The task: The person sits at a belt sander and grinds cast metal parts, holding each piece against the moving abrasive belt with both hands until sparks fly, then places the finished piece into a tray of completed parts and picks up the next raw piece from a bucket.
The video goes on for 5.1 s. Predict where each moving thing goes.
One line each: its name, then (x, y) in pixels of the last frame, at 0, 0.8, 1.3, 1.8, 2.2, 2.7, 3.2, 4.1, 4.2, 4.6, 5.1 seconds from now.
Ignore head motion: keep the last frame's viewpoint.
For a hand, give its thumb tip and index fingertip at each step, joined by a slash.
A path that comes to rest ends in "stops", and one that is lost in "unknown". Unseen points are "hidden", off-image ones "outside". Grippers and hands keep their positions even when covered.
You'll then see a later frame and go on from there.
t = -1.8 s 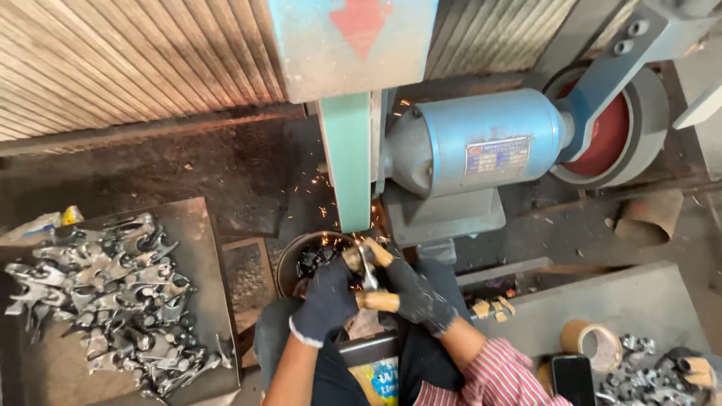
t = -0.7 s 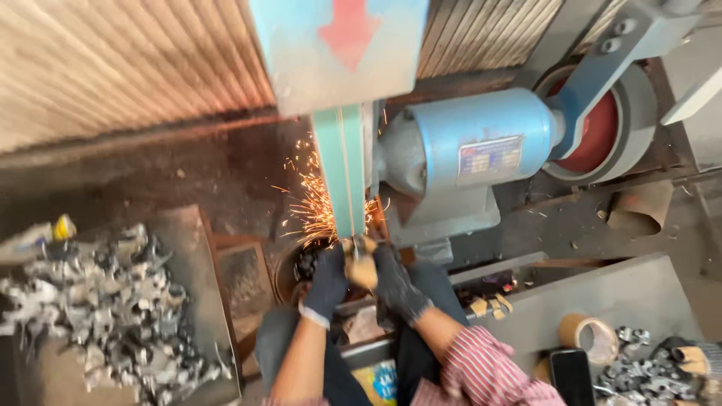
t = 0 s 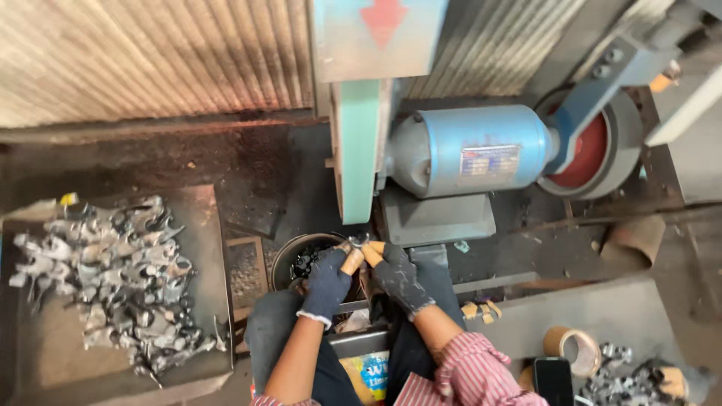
cast metal fork part: (358, 242) (374, 225) hidden hidden hidden hidden hidden hidden hidden hidden hidden
cast metal fork part: (219, 335) (213, 319) (210, 311) (348, 276) (341, 241) (356, 229) (380, 231) (351, 233) (352, 228) (361, 227) (355, 227)
left hand: (358, 254)/(356, 243) (393, 233)/(384, 220) (225, 326)/(218, 313) (345, 285)/(345, 281) (344, 247)/(345, 242) (352, 231)/(353, 229) (380, 244)/(372, 231) (361, 238)/(353, 237) (356, 236)/(346, 237) (361, 243)/(371, 240) (358, 231)/(356, 226)
right hand: (363, 244)/(359, 244) (388, 212)/(377, 213) (325, 312)/(324, 286) (359, 273)/(349, 270) (351, 237)/(342, 240) (363, 229)/(355, 230) (388, 242)/(388, 231) (365, 229)/(353, 229) (365, 227)/(351, 228) (359, 234)/(358, 238) (368, 229)/(362, 231)

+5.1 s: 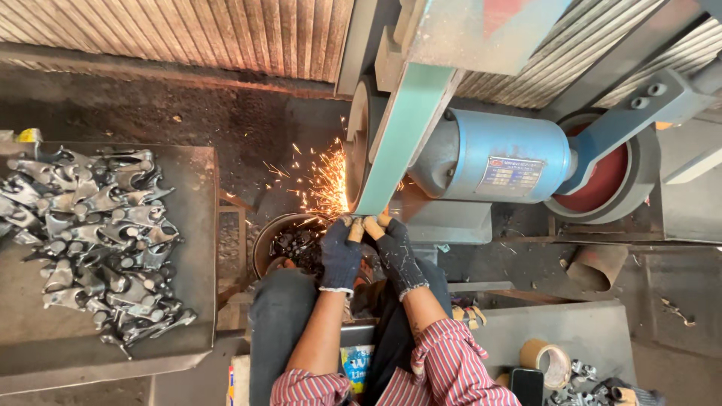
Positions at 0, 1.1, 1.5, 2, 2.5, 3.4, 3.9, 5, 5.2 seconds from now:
cast metal fork part: (361, 217) (369, 248) (357, 226) (363, 257) (366, 272) (361, 244) (351, 218) (334, 257) hidden
cast metal fork part: (173, 324) (173, 324) (173, 324) (173, 324) (173, 324) (173, 324) (173, 324) (143, 328) (168, 309)
left hand: (359, 220)/(357, 214) (366, 272)/(363, 252) (362, 227)/(369, 223) (357, 242)/(357, 232) (373, 295)/(370, 252) (361, 268)/(367, 235) (347, 230)/(340, 225) (181, 332)/(181, 312) (190, 314)/(191, 307)
right hand: (369, 220)/(361, 220) (364, 270)/(367, 243) (345, 237)/(347, 231) (356, 275)/(354, 240) (375, 289)/(365, 254) (355, 248)/(346, 238) (356, 228)/(353, 228) (346, 265)/(348, 246) (311, 303)/(312, 274)

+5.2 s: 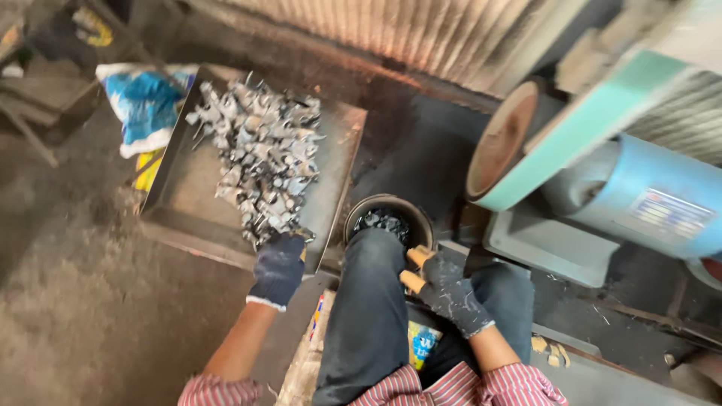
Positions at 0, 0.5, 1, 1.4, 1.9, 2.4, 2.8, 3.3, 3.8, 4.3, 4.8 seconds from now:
cast metal fork part: (296, 233) (463, 266) (470, 218) (494, 222) (486, 220) (483, 239) (473, 214) (471, 219) (481, 218) (478, 215) (489, 222)
left hand: (302, 247)/(304, 241) (442, 271)/(443, 264) (452, 229)/(452, 217) (478, 226)/(473, 225) (472, 226)/(467, 222) (463, 257)/(460, 230) (455, 226)/(454, 214) (465, 232)/(451, 233) (466, 230)/(476, 227) (466, 218)/(465, 214) (485, 230)/(479, 229)
right hand: (405, 276)/(413, 251) (469, 263)/(453, 253) (463, 209)/(448, 208) (490, 224)/(481, 217) (486, 228)/(475, 223) (477, 248)/(491, 233) (467, 218)/(461, 215) (478, 220)/(464, 216) (471, 222)/(466, 220) (477, 222)/(468, 222) (495, 230)/(485, 226)

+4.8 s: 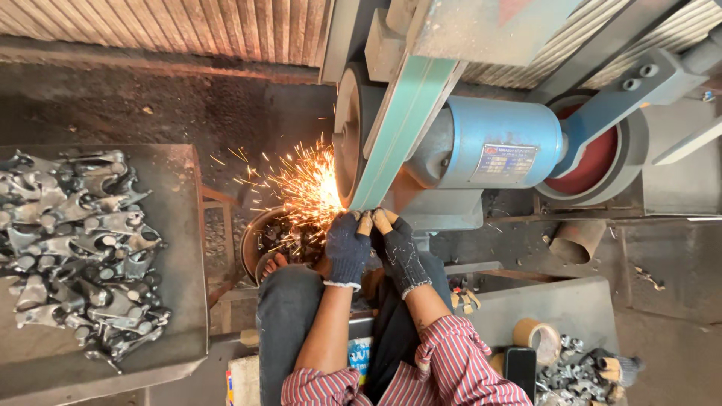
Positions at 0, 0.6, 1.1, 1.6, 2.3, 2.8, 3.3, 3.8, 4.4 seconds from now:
cast metal fork part: (367, 212) (347, 274) hidden hidden (364, 244) (346, 242) (349, 257) (358, 228) (349, 221)
left hand: (368, 216)/(364, 216) (359, 312)/(345, 292) (346, 291)/(338, 279) (345, 289)/(339, 279) (365, 270)/(370, 246) (350, 251)/(351, 229) (346, 275)/(340, 241) (357, 237)/(363, 230) (355, 241)/(358, 232)
right hand: (377, 213)/(368, 211) (349, 295)/(351, 285) (346, 283)/(350, 267) (343, 285)/(350, 267) (358, 274)/(358, 227) (339, 244)/(336, 231) (347, 276)/(347, 246) (351, 261)/(347, 232) (339, 235)/(342, 245)

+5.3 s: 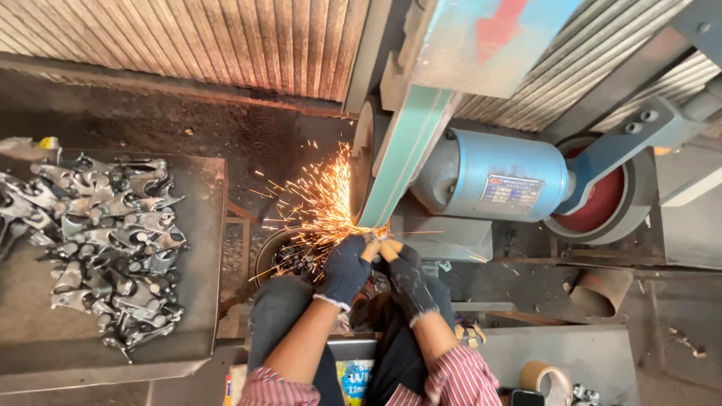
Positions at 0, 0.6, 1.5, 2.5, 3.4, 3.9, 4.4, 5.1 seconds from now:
cast metal fork part: hidden hidden (351, 293) (361, 232) (367, 252) (364, 248) (365, 235) (364, 233)
left hand: (377, 246)/(369, 242) (351, 262)/(337, 249) (351, 307)/(358, 303) (361, 234)/(360, 229) (366, 270)/(360, 264) (365, 261)/(365, 248) (366, 244)/(362, 240) (362, 242)/(365, 235)
right hand: (383, 242)/(376, 241) (383, 258)/(383, 241) (374, 298)/(365, 277) (372, 234)/(368, 231) (370, 256)/(384, 239) (372, 250)/(366, 246) (366, 237)/(362, 244) (360, 238)/(356, 239)

